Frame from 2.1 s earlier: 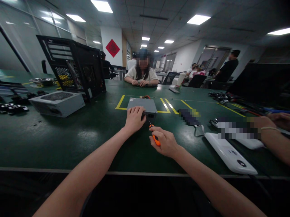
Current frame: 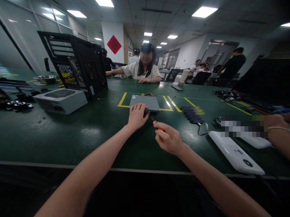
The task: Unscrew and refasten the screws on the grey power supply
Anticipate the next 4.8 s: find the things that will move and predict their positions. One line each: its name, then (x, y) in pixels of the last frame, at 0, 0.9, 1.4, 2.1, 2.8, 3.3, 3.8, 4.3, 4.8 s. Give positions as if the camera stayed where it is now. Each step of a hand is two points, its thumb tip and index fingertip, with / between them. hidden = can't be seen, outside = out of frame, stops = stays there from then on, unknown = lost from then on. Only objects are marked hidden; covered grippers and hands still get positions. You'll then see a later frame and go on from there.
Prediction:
orange and black screwdriver: (157, 124) (169, 124) (171, 124) (170, 142) (171, 146) (160, 144) (156, 147) (162, 147) (162, 145)
left hand: (147, 114)/(148, 108) (145, 125)/(143, 126) (145, 123)/(146, 124) (151, 115)/(153, 114) (154, 117)/(158, 121) (152, 116)/(154, 119) stops
right hand: (158, 135)/(154, 134) (168, 127)/(171, 124) (169, 128)/(172, 126) (171, 153)/(171, 158) (172, 156)/(173, 164) (159, 157)/(156, 158) (155, 161)/(148, 159) (161, 162)/(159, 153) (162, 158)/(159, 150)

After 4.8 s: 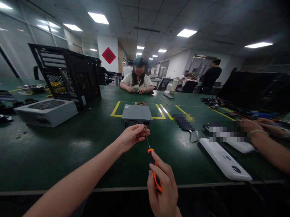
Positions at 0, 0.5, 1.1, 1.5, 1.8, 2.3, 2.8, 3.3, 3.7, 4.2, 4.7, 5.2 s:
orange and black screwdriver: (153, 158) (152, 156) (151, 157) (151, 154) (157, 145) (156, 144) (158, 141) (161, 131) (158, 135) (161, 135) (159, 139) (158, 141)
small metal screw: (145, 128) (144, 129) (144, 130) (145, 131) (149, 123) hidden hidden hidden hidden hidden hidden hidden
left hand: (144, 126)/(145, 128) (145, 127)/(147, 130) (144, 128)/(146, 131) (145, 128)/(148, 130) (145, 131)/(149, 133) (146, 132)/(150, 134) (147, 134)/(150, 134) (142, 130)/(147, 128) (143, 131)/(148, 126) (143, 134)/(150, 127) stops
right hand: (153, 172)/(150, 165) (154, 168)/(147, 162) (152, 168)/(146, 161) (151, 164)/(146, 158) (157, 153)/(153, 148) (155, 150)/(151, 146) (158, 145)/(157, 141) (161, 134)/(160, 131) (158, 141)/(157, 141) (159, 140)/(159, 139) (155, 144)/(158, 143) (155, 148)/(155, 144)

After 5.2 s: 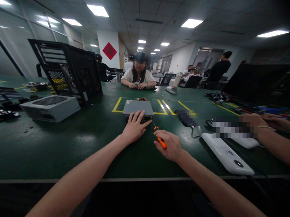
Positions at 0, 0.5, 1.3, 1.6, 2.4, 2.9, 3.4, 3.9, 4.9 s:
right hand: (156, 142)/(156, 138) (155, 142)/(155, 140) (152, 144)/(155, 143) (158, 139)/(158, 139) (157, 138)/(153, 138) (159, 139)/(155, 139) (158, 139)/(154, 139) (158, 139)/(154, 137) (160, 137)/(155, 135)

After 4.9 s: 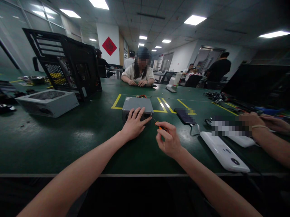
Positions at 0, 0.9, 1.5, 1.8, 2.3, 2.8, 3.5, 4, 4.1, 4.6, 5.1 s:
orange and black screwdriver: (159, 127) (160, 127) (160, 126) (160, 128) (161, 126) (160, 126) (160, 127) (161, 127) (161, 127) (160, 127) (172, 127)
right hand: (159, 134)/(155, 132) (158, 134)/(155, 132) (159, 133)/(157, 131) (159, 134)/(155, 133) (159, 134)/(157, 131) (159, 134)/(156, 132) (160, 133)/(157, 131) (159, 134)/(156, 131) (160, 133)/(156, 130) (161, 134)/(158, 133) (172, 112)/(172, 112)

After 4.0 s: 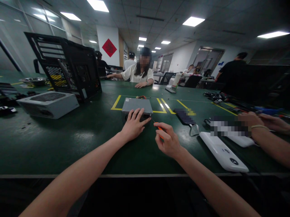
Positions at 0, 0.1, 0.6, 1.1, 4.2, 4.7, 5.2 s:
orange and black screwdriver: (159, 128) (159, 127) (158, 128) (170, 127) hidden hidden hidden
grey power supply with coloured cables: (137, 108) (137, 108) (137, 108) (137, 108) hidden (1, 151) (33, 155)
right hand: (158, 134)/(154, 132) (158, 133)/(155, 130) (160, 134)/(157, 133) (170, 113)/(171, 113) unknown

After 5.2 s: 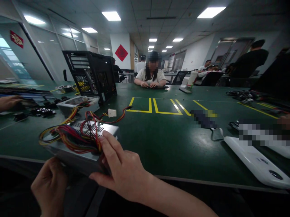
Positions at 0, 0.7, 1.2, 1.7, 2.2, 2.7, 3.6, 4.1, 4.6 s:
orange and black screwdriver: hidden (174, 171) (183, 153) (181, 141) (176, 125) (174, 119) (180, 125) (183, 124) (183, 124)
grey power supply with coloured cables: (82, 148) (142, 148) (155, 135) (153, 117) (153, 115) (154, 109) stops
right hand: (88, 181)/(99, 138) (161, 165)/(169, 143) (172, 146)/(172, 136) (168, 119)/(167, 123) (165, 109)/(166, 116) (166, 104)/(168, 111) (177, 109)/(175, 112) (181, 109)/(178, 112) (182, 108)/(180, 112)

